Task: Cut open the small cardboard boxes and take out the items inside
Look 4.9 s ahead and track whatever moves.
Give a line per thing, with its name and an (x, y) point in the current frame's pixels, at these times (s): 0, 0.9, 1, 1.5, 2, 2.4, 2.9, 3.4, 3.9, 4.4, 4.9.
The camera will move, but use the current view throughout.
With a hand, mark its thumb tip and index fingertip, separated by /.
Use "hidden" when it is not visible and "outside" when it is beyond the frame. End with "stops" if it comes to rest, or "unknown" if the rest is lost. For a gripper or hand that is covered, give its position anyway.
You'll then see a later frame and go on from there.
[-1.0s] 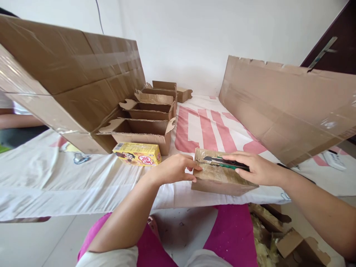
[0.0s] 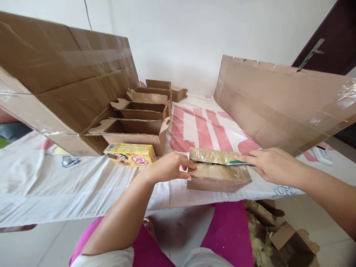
small taped cardboard box: (218, 171) (218, 172) (217, 172) (218, 171) (217, 173) (209, 174) (214, 172) (214, 172) (212, 172) (215, 173) (215, 173)
green utility knife: (219, 160) (229, 164) (218, 165) (268, 166) (259, 179) (252, 188) stops
small blue and white sticker: hidden hidden hidden hidden hidden hidden (187, 162) (188, 161) (181, 159) (215, 202) (277, 183)
left hand: (192, 180)/(196, 169) (192, 179)/(196, 169) (192, 179)/(196, 170) (193, 178)/(197, 166) (190, 180)/(197, 160) (180, 164)/(190, 152) (188, 177)/(187, 166) (189, 171)/(187, 160) (183, 162)/(180, 153) (207, 206)/(212, 206) (201, 180)/(200, 179)

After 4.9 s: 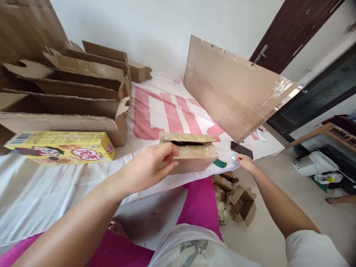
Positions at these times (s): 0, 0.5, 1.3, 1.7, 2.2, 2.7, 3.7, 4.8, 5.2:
small taped cardboard box: (189, 152) (189, 152) (186, 152) (187, 153) (190, 153) (191, 156) (195, 163) outside outside
small green printed pack: hidden hidden hidden (178, 159) (178, 159) (178, 159) (174, 172) (188, 167) (184, 168)
left hand: (174, 161)/(172, 160) (171, 151)/(171, 150) (167, 147)/(176, 143) (175, 157)/(177, 154) (161, 152)/(167, 147) (161, 161)/(166, 147) (163, 177)/(170, 139) unknown
right hand: (235, 157)/(236, 161) (232, 156)/(236, 159) (202, 166)/(203, 162) (200, 170)/(197, 160) (215, 152)/(208, 153) (216, 155)/(214, 150) (179, 172)/(173, 166) (188, 166)/(188, 156) (183, 169)/(185, 155)

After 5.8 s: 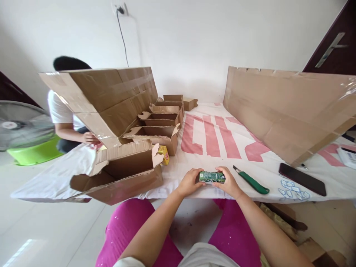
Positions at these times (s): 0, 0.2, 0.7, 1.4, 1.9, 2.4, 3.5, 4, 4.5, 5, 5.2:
small taped cardboard box: (123, 174) (123, 174) (123, 174) (123, 174) (123, 174) (123, 174) (134, 171) (147, 168) (149, 166) (147, 167) (149, 164)
small green printed pack: (212, 177) (213, 176) (212, 176) (212, 144) (199, 179) (197, 180) (197, 180) (197, 180) (197, 180) (193, 182) (188, 181)
left hand: (205, 184)/(204, 170) (204, 184)/(203, 170) (204, 181)/(203, 169) (207, 149)/(205, 139) (192, 188)/(189, 174) (188, 190)/(185, 175) (127, 185)/(120, 176) (138, 181)/(128, 177) (141, 177)/(128, 174) (121, 179)/(115, 177) (123, 178)/(117, 174)
right hand: (213, 182)/(216, 168) (215, 183)/(217, 166) (221, 181)/(217, 165) (218, 149)/(216, 139) (208, 183)/(203, 170) (203, 183)/(204, 171) (203, 183)/(204, 171) (203, 183)/(204, 171) (203, 183)/(204, 172) (199, 184)/(201, 173) (194, 184)/(195, 172)

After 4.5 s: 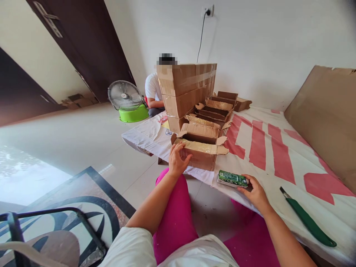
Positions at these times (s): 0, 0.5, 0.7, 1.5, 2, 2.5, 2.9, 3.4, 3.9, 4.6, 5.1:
small taped cardboard box: (199, 148) (197, 148) (199, 147) (196, 147) (194, 147) (199, 146) (201, 146) (220, 141) (229, 149) (242, 150) (245, 151)
small green printed pack: (233, 180) (228, 179) (224, 176) stops
left hand: (190, 154)/(184, 147) (178, 149)/(175, 146) (179, 149)/(177, 145) (179, 138)/(181, 135) (180, 137)/(179, 132) (187, 137)/(185, 133) (193, 138)/(190, 135) (207, 141)/(204, 140) (221, 146)/(217, 141) (226, 148)/(226, 145) (228, 148)/(229, 146)
right hand: (238, 186)/(241, 176) (234, 185)/(238, 176) (229, 182)/(232, 172) (193, 142)/(193, 139) (188, 142)/(182, 138) (195, 137)/(193, 140) (200, 140)/(200, 142) (224, 145)/(223, 149) (230, 149)/(220, 142) (248, 160)/(242, 164) (251, 167)/(245, 165)

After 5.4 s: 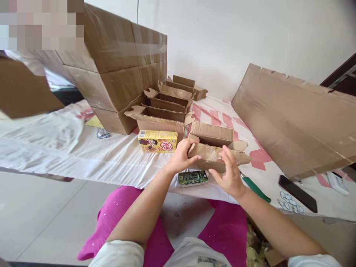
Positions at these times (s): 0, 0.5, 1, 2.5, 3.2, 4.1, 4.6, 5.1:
small taped cardboard box: (213, 148) (213, 148) (215, 149) (221, 150) (218, 157) stops
left hand: (202, 156)/(198, 144) (202, 158)/(199, 145) (203, 159)/(202, 149) (202, 162)/(205, 154) stops
right hand: (214, 169)/(219, 154) (207, 163)/(206, 169) (233, 149)/(231, 148) (250, 134)/(248, 137) (235, 158)/(230, 157) (214, 150)/(213, 153) (213, 150)/(213, 154) (213, 148)/(213, 150)

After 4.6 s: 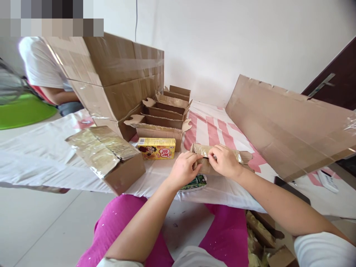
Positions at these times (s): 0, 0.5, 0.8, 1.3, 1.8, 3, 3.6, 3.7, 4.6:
right hand: (210, 154)/(209, 158) (210, 152)/(209, 154) (207, 149)/(207, 150) (204, 147)/(205, 147) (206, 143)/(206, 147) (201, 146)/(199, 149) (206, 156)/(198, 146) (203, 153)/(200, 148) (207, 136)/(204, 137)

